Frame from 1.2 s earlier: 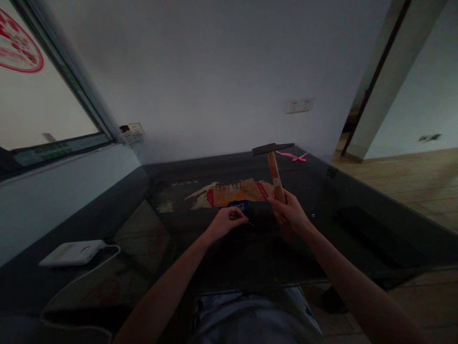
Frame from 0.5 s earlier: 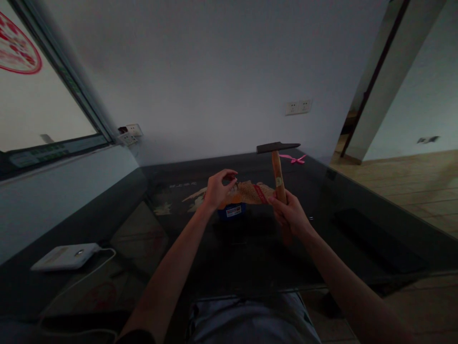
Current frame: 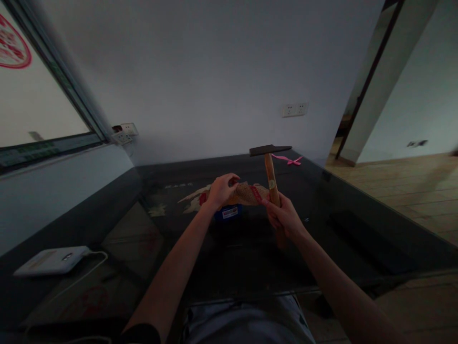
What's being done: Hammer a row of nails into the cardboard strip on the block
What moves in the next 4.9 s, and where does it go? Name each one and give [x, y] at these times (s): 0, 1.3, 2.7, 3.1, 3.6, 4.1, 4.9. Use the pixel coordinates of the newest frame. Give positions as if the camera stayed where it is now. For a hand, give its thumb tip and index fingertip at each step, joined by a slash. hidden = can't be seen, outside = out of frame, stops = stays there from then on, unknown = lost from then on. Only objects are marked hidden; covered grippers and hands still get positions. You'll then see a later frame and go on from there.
wooden-handled hammer: [272, 183] [268, 175] [263, 178] [264, 178] [264, 177] [263, 182] [269, 175]
right hand: [263, 200]/[269, 201] [276, 193]/[283, 192] [276, 193]/[280, 192] [276, 193]/[281, 192] [275, 193]/[280, 192] [276, 195]/[280, 195] [279, 195]/[286, 194]

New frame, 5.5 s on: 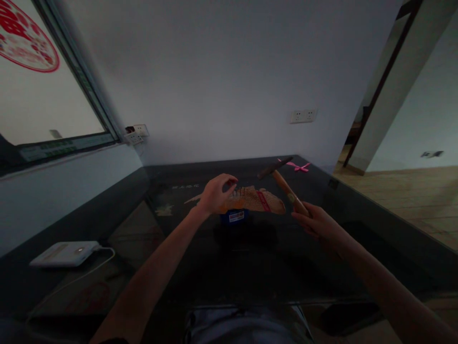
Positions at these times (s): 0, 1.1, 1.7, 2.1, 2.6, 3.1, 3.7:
wooden-handled hammer: [289, 193] [291, 202] [291, 203] [290, 203] [282, 189] [274, 185] [274, 183]
left hand: [236, 189]/[238, 185] [242, 229]/[247, 227] [247, 189]/[246, 189] [247, 190]/[246, 190] [247, 193]/[246, 191] stops
right hand: [290, 214]/[294, 214] [287, 217]/[291, 219] [286, 218]/[292, 221] [286, 219]/[290, 221] [284, 208]/[289, 208] [286, 202]/[295, 201] [287, 201]/[293, 200]

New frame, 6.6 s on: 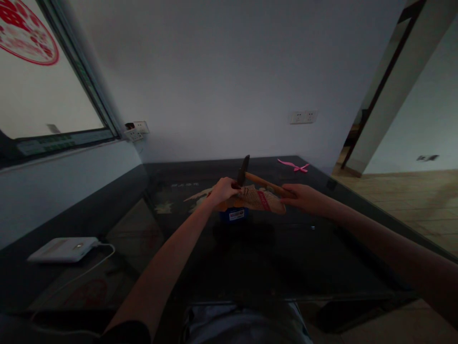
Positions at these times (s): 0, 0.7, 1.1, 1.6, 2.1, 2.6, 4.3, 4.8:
wooden-handled hammer: [268, 184] [273, 181] [272, 182] [266, 188] [265, 183] [268, 181] [272, 186] [280, 187]
right hand: [280, 200]/[285, 201] [283, 198]/[291, 198] [282, 199]/[288, 200] [277, 200]/[282, 200] [275, 198]/[281, 198] [276, 197]/[285, 197] [284, 203]/[290, 204] [286, 207]/[291, 208]

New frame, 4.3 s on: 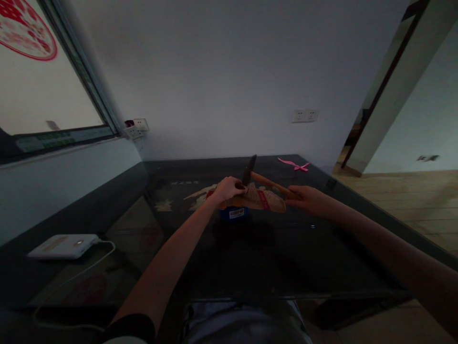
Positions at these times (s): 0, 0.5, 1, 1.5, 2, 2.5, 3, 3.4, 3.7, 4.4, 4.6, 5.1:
wooden-handled hammer: [273, 185] [281, 186] [296, 211] [268, 188] [262, 185] [259, 187] [261, 181] [262, 180] [254, 186] [255, 182] [253, 185] [248, 182]
right hand: [285, 202]/[291, 203] [287, 206]/[292, 207] [295, 230]/[297, 229] [273, 209]/[275, 207] [270, 201]/[277, 202] [270, 201]/[276, 201] [270, 198]/[277, 199] [271, 196]/[277, 198] [265, 202]/[270, 201] [264, 198]/[271, 199] [263, 200]/[269, 201] [257, 198]/[261, 199]

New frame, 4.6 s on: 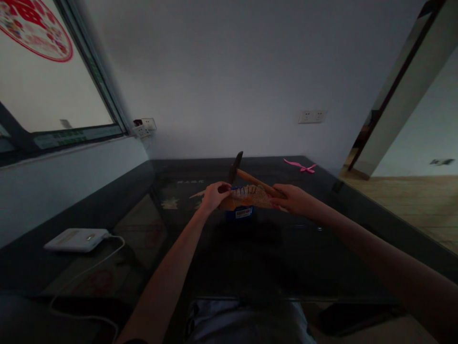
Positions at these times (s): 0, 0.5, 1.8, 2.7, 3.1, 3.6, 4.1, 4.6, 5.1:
wooden-handled hammer: [260, 184] [256, 182] [254, 188] [256, 180] [256, 177] [266, 181] [316, 209] [342, 221] [309, 243]
left hand: [231, 192]/[231, 187] [230, 191]/[230, 191] [229, 191]/[227, 192] [229, 192]/[228, 193] [229, 192]/[228, 193] [228, 191]/[228, 191] [227, 189]/[225, 183] [219, 216]/[217, 201] [238, 213]/[233, 199]
right hand: [270, 200]/[276, 201] [265, 198]/[268, 199] [264, 201]/[267, 201] [265, 198]/[270, 198] [264, 195]/[269, 197] [271, 200]/[272, 200] [326, 230]/[316, 232] [345, 249]/[334, 239] [320, 253]/[316, 244]

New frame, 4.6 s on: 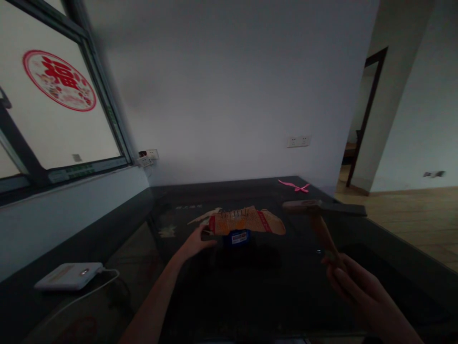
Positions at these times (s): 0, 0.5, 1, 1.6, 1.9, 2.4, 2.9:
wooden-handled hammer: [326, 241] [303, 267] [289, 249] [279, 240] stops
brown cardboard strip with red print: [243, 221] [245, 220] [261, 215] [281, 208] stops
blue block with white label: [237, 237] [240, 237] [254, 230] [272, 223] stops
left hand: [215, 242]/[213, 227] [234, 238]/[229, 224] unknown
right hand: [331, 270]/[324, 260] [314, 278]/[311, 268] [297, 255]/[298, 249] [283, 243]/[286, 238] stops

